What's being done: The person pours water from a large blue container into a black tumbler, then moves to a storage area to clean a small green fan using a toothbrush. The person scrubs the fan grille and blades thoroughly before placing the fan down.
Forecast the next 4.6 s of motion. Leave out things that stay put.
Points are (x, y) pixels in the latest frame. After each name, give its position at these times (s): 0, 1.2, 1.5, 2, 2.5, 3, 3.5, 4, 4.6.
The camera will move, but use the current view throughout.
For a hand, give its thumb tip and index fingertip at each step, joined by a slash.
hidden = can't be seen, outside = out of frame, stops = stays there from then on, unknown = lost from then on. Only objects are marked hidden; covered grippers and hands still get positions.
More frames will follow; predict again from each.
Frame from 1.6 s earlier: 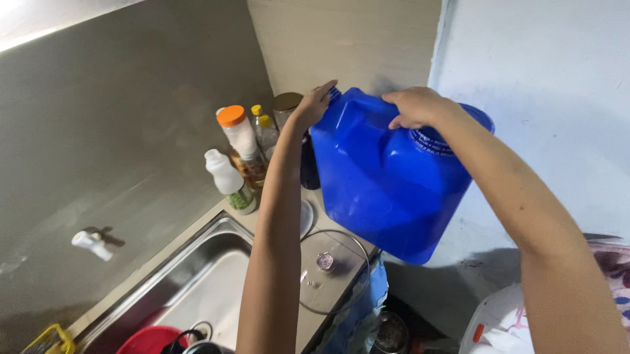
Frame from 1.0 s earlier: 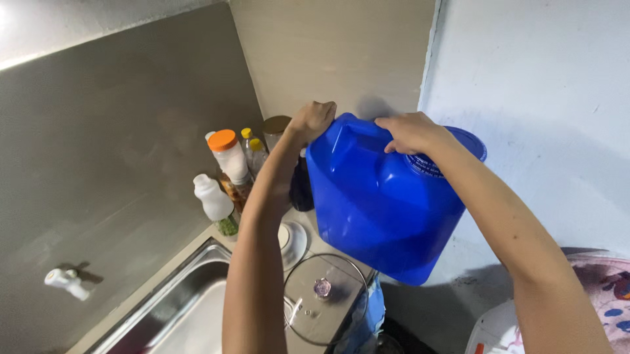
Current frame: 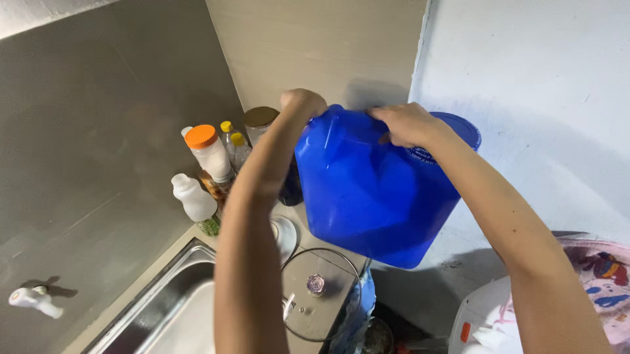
large blue water container: (381, 187) (384, 196) (382, 193) (377, 190) (385, 191) (393, 182) (378, 180) (321, 216) (316, 208)
left hand: (319, 110)/(312, 118) (314, 104)/(295, 131) (318, 113)/(300, 133) (359, 124)/(358, 112) (360, 120)/(363, 113) (356, 114)/(365, 108) (305, 157)/(304, 137) (221, 246)/(213, 229) (195, 269)/(188, 252)
right hand: (382, 142)/(369, 114) (386, 151)/(374, 121) (383, 148)/(372, 116) (400, 180)/(407, 164) (413, 252)/(399, 243) (429, 236)/(409, 227) (446, 227)/(421, 211) (426, 214)/(413, 204) (414, 178)/(417, 164)

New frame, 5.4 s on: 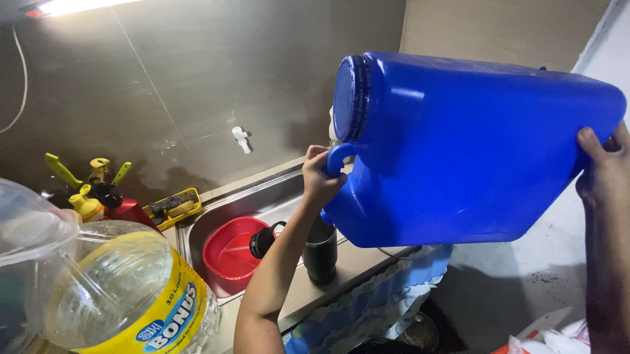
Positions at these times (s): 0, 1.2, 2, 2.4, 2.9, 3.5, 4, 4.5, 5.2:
large blue water container: (468, 149) (461, 132) (453, 123) (451, 125) (451, 124) (450, 125) (453, 135) (471, 159) (506, 172)
left hand: (342, 176)/(341, 160) (330, 172)/(331, 163) (328, 170)/(328, 161) (327, 169)/(327, 159) (327, 166)/(327, 155) (327, 168)/(327, 153) (328, 169)/(329, 156) (405, 124)/(401, 110) (520, 87)/(521, 88)
right hand: (579, 133)/(589, 113) (567, 92)/(589, 68) (568, 85)/(587, 60) (563, 87)/(580, 61) (559, 83)/(577, 61) (561, 87)/(581, 56) (561, 109)/(577, 80) (566, 208)/(570, 201) (516, 246)/(532, 239)

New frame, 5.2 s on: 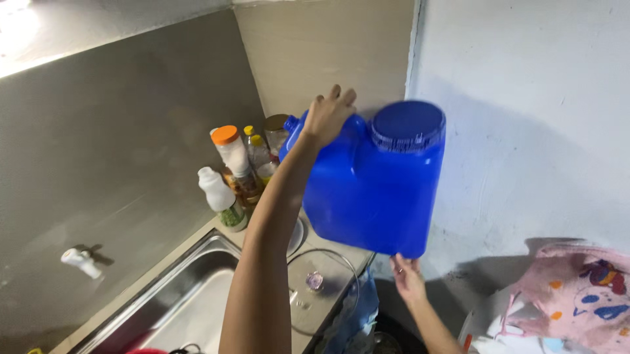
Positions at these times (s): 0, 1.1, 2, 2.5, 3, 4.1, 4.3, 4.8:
large blue water container: (372, 182) (341, 188) stops
black tumbler lid with handle and straw: outside outside outside outside (164, 352) (205, 315) (211, 311) (170, 300)
left hand: (347, 113)/(349, 113) (303, 112)/(303, 104) (201, 182)/(206, 177) (104, 326)/(116, 312) outside (210, 313)/(206, 304) (215, 314)/(208, 302) (185, 307)/(165, 292)
right hand: (397, 250)/(408, 237) (404, 227)/(407, 219) (326, 263)/(329, 262) (278, 303)/(273, 289) (288, 307)/(283, 295) (286, 299)/(283, 290) (285, 299)/(284, 290) (270, 293)/(265, 284)

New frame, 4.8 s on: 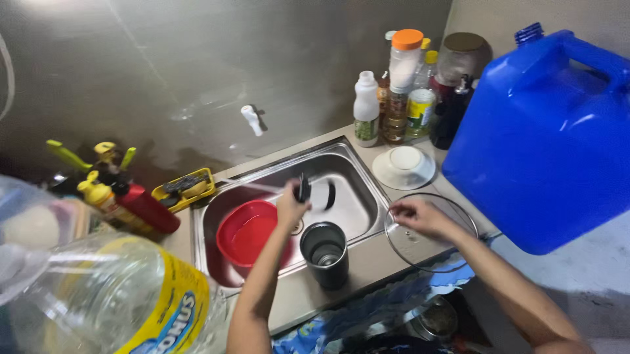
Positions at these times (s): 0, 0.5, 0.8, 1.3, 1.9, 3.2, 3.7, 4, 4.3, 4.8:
black tumbler: (326, 255) (326, 255) (326, 255) (326, 255) (311, 290) (314, 291) (317, 298) (315, 298) (319, 301) (318, 288)
black tumbler lid with handle and straw: (308, 190) (307, 170) (343, 147) (320, 209) (294, 264) (298, 271) (302, 286) (295, 288) (289, 291) (300, 265)
left hand: (311, 202)/(300, 183) (321, 195)/(285, 177) (316, 251)/(311, 223) (313, 294)/(253, 251) (319, 295)/(286, 267) (324, 295)/(291, 268) (327, 299)/(279, 259) (327, 295)/(285, 263) (323, 297)/(295, 268) (311, 266)/(284, 251)
right hand: (393, 220)/(389, 211) (344, 184)/(346, 134) (367, 158)/(365, 139) (338, 197)/(329, 190) (307, 266)/(317, 256) (264, 251)/(263, 247) (337, 277)/(312, 255) (326, 294)/(328, 280) (303, 310)/(274, 297) (271, 308)/(256, 281)

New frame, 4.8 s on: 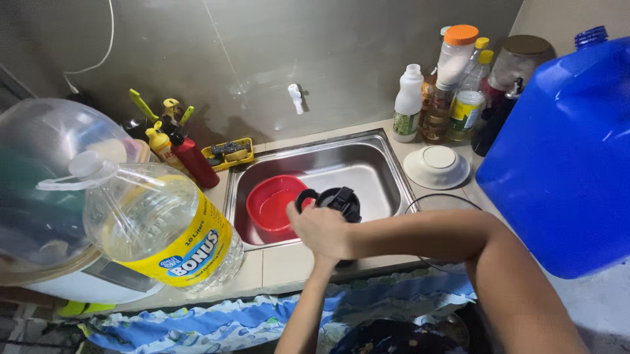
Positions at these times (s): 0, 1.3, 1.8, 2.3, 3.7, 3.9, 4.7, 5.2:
black tumbler: (343, 241) (345, 252) (344, 256) (273, 270) (307, 263) stops
black tumbler lid with handle and straw: (336, 205) (344, 218) (332, 225) (252, 245) (297, 224) stops
left hand: (341, 219)/(321, 202) (365, 252)/(329, 211) (360, 246)/(322, 221) (285, 261)/(251, 246) (391, 259)/(393, 253) (421, 264)/(426, 260) (455, 285)/(461, 283) (453, 279)/(458, 279)
right hand: (304, 234)/(297, 210) (328, 174)/(334, 186) (323, 177)/(320, 179) (236, 202)/(235, 201) (466, 257)/(451, 244) (526, 293)/(518, 287) outside outside

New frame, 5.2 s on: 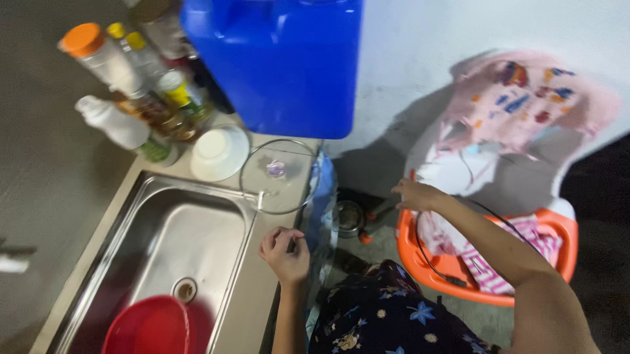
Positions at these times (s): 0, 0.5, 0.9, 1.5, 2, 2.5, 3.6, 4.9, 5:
left hand: (299, 237)/(301, 236) (264, 272)/(262, 273) outside outside outside outside outside outside outside
right hand: (399, 209)/(394, 191) (329, 236)/(319, 226) (238, 295)/(226, 294) outside outside outside (324, 277)/(302, 283) outside outside

